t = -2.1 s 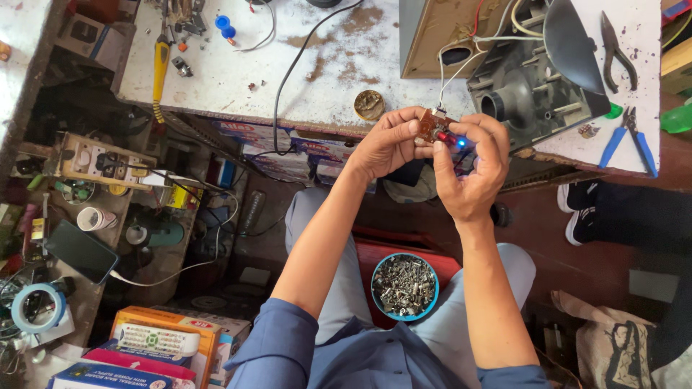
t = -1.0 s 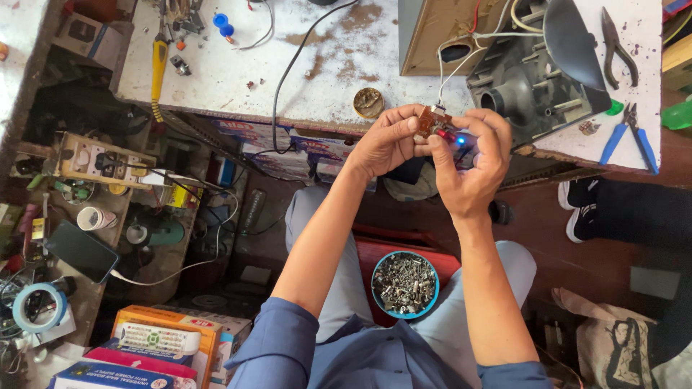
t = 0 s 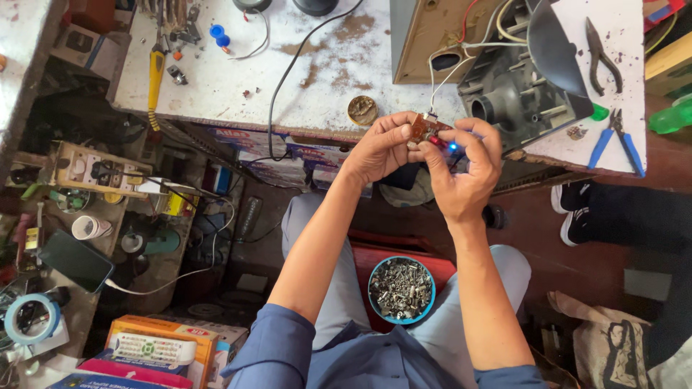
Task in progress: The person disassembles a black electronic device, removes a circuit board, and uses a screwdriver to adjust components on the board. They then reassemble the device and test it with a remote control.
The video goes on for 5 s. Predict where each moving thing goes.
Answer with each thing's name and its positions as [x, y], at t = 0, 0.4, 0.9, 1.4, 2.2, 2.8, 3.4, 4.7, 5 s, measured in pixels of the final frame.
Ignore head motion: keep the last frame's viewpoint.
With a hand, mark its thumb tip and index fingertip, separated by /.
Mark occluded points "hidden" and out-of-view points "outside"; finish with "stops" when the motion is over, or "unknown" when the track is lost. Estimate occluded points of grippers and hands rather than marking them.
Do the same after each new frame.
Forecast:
small green and brown circuit board: [431, 132] [433, 132] [432, 131] [450, 112] [501, 83] [510, 70] [516, 60] [507, 83] [509, 86]
black plastic speaker panel: [524, 85] [524, 85] [524, 85] [524, 85] [535, 93] [542, 82] [531, 80] [507, 128] [473, 124]
left hand: [407, 128]/[426, 121] [407, 127]/[426, 121] [406, 127]/[424, 121] [425, 109]/[445, 92] [499, 71]/[493, 73] [518, 95]/[487, 68] [523, 87]/[495, 57] [502, 105]/[484, 85] [499, 100]/[486, 78]
right hand: [423, 143]/[445, 135] [424, 143]/[449, 130] [424, 141]/[448, 128] [529, 157]/[534, 148] [536, 123]/[563, 96] [545, 115]/[561, 89] [531, 112]/[545, 91] [559, 117]/[570, 88] [525, 130]/[531, 109]

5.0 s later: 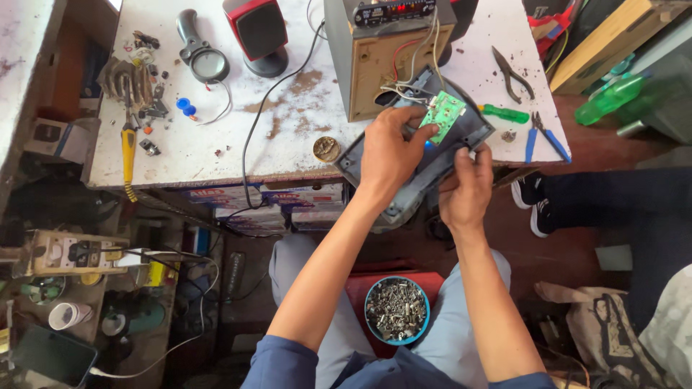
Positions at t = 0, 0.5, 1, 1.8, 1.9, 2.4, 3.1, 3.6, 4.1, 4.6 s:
small green and brown circuit board: [442, 117] [423, 136] [429, 141] [452, 127] [449, 131] [446, 130] [458, 137] [453, 128] [450, 126] [447, 128]
black plastic speaker panel: [422, 151] [435, 157] [445, 152] [430, 163] [430, 162] [427, 162] [428, 164] [426, 164] stops
left hand: [436, 129]/[422, 112] [397, 130]/[397, 121] [413, 145]/[424, 125] [406, 151]/[419, 126] [406, 152]/[420, 124] [432, 144]/[431, 131] [411, 155]/[426, 133] [414, 156]/[426, 130] [426, 149]/[430, 120] [432, 138]/[430, 124]
right hand: [464, 151]/[465, 133] [491, 141]/[480, 128] [432, 154]/[451, 135] [460, 120]/[469, 104] [457, 123]/[466, 106] [439, 155]/[461, 106] [441, 168]/[476, 115] [438, 157]/[467, 105] [437, 154]/[467, 101] [431, 158]/[463, 103]

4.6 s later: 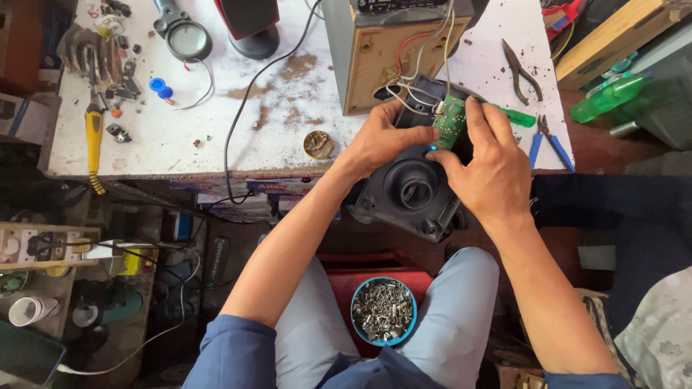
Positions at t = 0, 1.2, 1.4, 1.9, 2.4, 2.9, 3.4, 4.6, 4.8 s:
black plastic speaker panel: [422, 162] [422, 162] [421, 163] [430, 159] [433, 159] [427, 197] hidden [429, 163] [428, 162]
small metal screw: hidden hidden hidden hidden hidden hidden [203, 138] [416, 133] [459, 132]
left hand: [434, 135]/[431, 117] [436, 138]/[434, 116] [437, 138]/[435, 117] [437, 135]/[433, 114] [441, 133]/[436, 113] [463, 134]/[452, 101] unknown
right hand: [432, 157]/[472, 98] [431, 157]/[466, 104] [433, 156]/[468, 105] [452, 139]/[467, 121] [453, 139]/[466, 120] [380, 159]/[378, 150] [205, 142]/[194, 135] [474, 144]/[476, 135] [465, 136]/[465, 128]

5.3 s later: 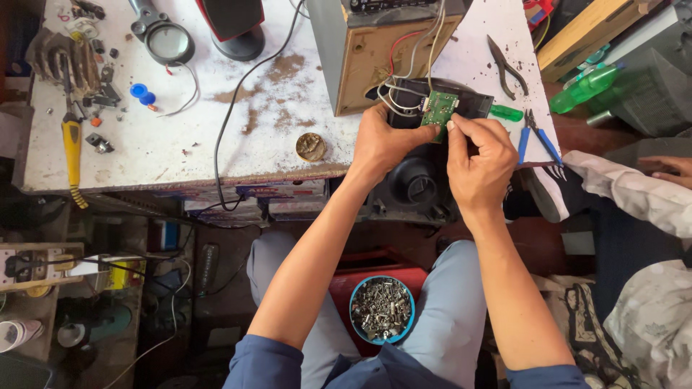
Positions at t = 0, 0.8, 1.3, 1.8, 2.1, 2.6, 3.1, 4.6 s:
green-handled screwdriver: [505, 112] [505, 112] [505, 112] [505, 112] [505, 112] [505, 112] [505, 112] [535, 141]
right hand: [452, 123]/[456, 115] [448, 124]/[451, 118] [446, 129]/[454, 128] [444, 121]/[459, 130] [447, 117]/[466, 132] [448, 132]/[454, 130] [512, 93]/[509, 98] [536, 151]/[575, 140]

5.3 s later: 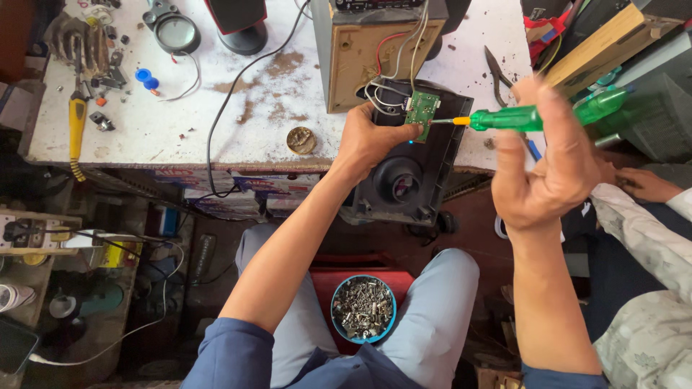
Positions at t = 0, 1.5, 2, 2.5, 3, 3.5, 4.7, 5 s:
small green and brown circuit board: [422, 113] [421, 114] [422, 114] [421, 115] [422, 124] [417, 127] stops
black plastic speaker panel: [411, 153] [410, 155] [410, 153] [412, 148] [405, 160] [401, 161] [395, 160] [394, 161]
green-handled screwdriver: [497, 120] [495, 122] [492, 125] [504, 157] [473, 159] [469, 156] [463, 156] [473, 171]
left hand: [418, 131]/[411, 116] [417, 130]/[410, 111] [417, 129]/[409, 113] [413, 134]/[408, 111] [405, 146]/[411, 117] [401, 147]/[404, 120] [398, 149]/[401, 123] [398, 148]/[399, 125]
right hand: [492, 132]/[542, 104] [515, 124]/[543, 134] [512, 130]/[548, 143] [510, 168]/[540, 153] [510, 187]/[492, 150] [484, 182]/[498, 164] [473, 188]/[499, 175] [475, 165]/[495, 173]

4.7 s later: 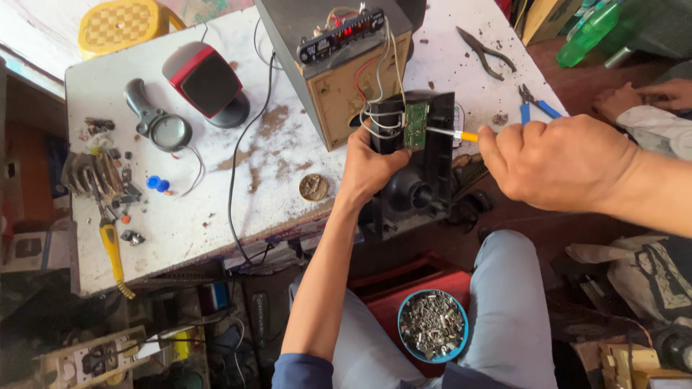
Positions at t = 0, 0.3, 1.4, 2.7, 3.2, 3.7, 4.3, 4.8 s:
small green and brown circuit board: [415, 125] [415, 125] [417, 128] hidden [450, 114] [445, 112] stops
black plastic speaker panel: [411, 162] [409, 163] [415, 167] [447, 176] [457, 151] [447, 160] stops
green-handled screwdriver: [474, 136] [489, 146] [480, 140] [186, 215] [299, 228] [477, 108] [452, 107] [464, 117]
left hand: [409, 151]/[404, 127] [410, 150]/[403, 129] [412, 153]/[405, 132] [452, 145]/[441, 124] [456, 140]/[443, 115] [442, 142]/[428, 115] stops
right hand: [495, 163]/[516, 142] [489, 142]/[511, 142] [493, 157]/[522, 153] [200, 226]/[203, 215] [292, 233]/[288, 220] [451, 126]/[454, 120] stops

